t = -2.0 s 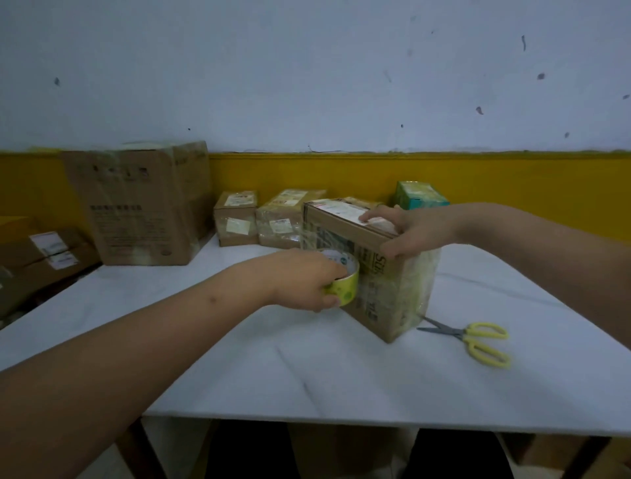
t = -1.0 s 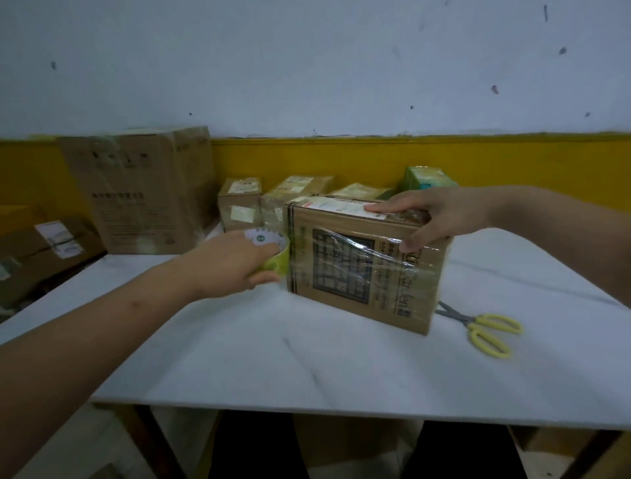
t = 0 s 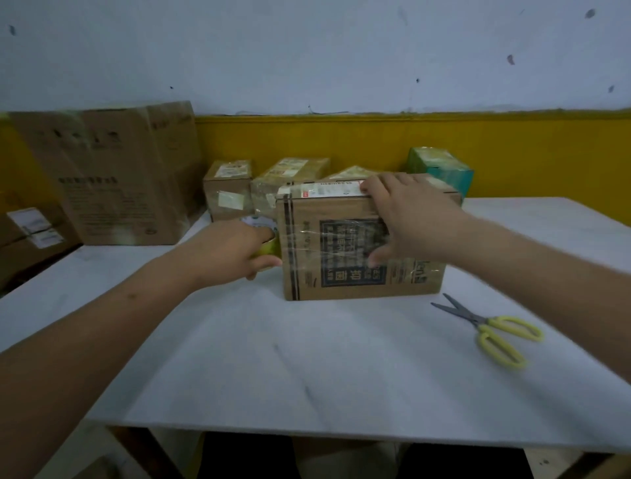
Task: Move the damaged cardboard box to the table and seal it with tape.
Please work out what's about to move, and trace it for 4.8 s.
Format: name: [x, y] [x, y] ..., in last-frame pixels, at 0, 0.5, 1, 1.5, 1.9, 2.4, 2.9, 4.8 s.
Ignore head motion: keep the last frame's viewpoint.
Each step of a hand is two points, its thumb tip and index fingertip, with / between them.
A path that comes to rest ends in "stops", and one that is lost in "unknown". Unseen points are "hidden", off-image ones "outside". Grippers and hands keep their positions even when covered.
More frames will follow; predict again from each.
brown cardboard box with black print: [363, 240] [365, 236] [365, 237] [356, 242] [381, 229] [389, 215] stops
yellow roll of clear tape: [260, 238] [265, 254] [282, 258] [276, 234] [353, 237] [387, 239] [388, 239] [373, 232]
yellow-handled scissors: [485, 325] [485, 325] [485, 325] [485, 325] [485, 325] [485, 325] [492, 338] hidden
left hand: [284, 259]/[270, 252] [286, 289]/[275, 273] [289, 289]/[275, 275] [305, 260]/[275, 253] [376, 251]/[344, 245] [410, 262]/[408, 233] [416, 262]/[409, 235] [382, 239]/[380, 229]
right hand: [367, 266]/[363, 187] [324, 172]/[348, 186] [309, 222]/[304, 171] [361, 246]/[325, 203] [388, 246]/[379, 211] [447, 248]/[473, 195] [491, 337]/[508, 324] unknown

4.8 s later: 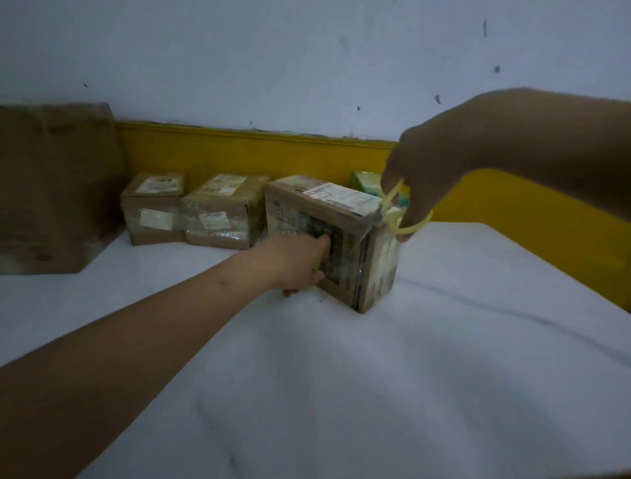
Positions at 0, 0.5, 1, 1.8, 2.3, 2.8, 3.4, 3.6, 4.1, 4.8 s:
yellow roll of clear tape: [314, 262] [292, 263] [270, 265] [91, 360] outside outside outside hidden hidden hidden
yellow-handled scissors: hidden hidden [332, 272] [320, 310] [312, 332] stops
left hand: [323, 268]/[321, 257] [320, 264]/[315, 262] [283, 267]/[281, 260] [124, 320]/[133, 297] outside outside [129, 333]/[150, 281] [252, 249]/[259, 208] [308, 207]/[308, 198] [346, 256]/[298, 219]

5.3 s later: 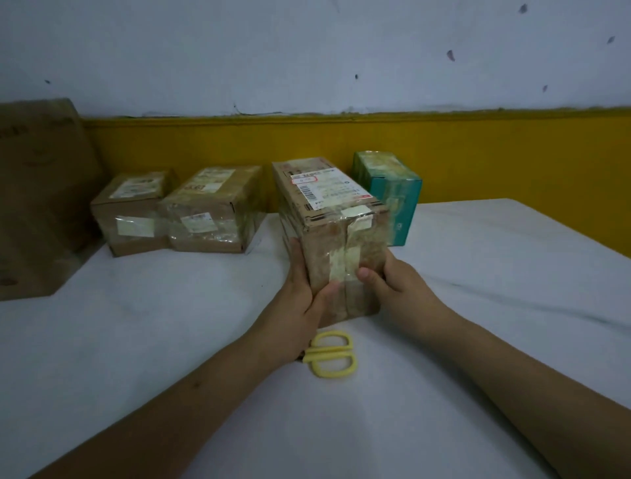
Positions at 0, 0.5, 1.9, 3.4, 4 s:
brown cardboard box with black print: [332, 237] [305, 235] hidden [609, 181] [489, 154]
left hand: [339, 276]/[306, 235] [342, 207]/[271, 191] [273, 245]/[262, 75] [583, 202]/[529, 175] [480, 179]/[441, 159]
right hand: [358, 265]/[352, 251] [315, 268]/[327, 213] [359, 231]/[323, 26] [580, 171]/[552, 165] [483, 141]/[473, 146]

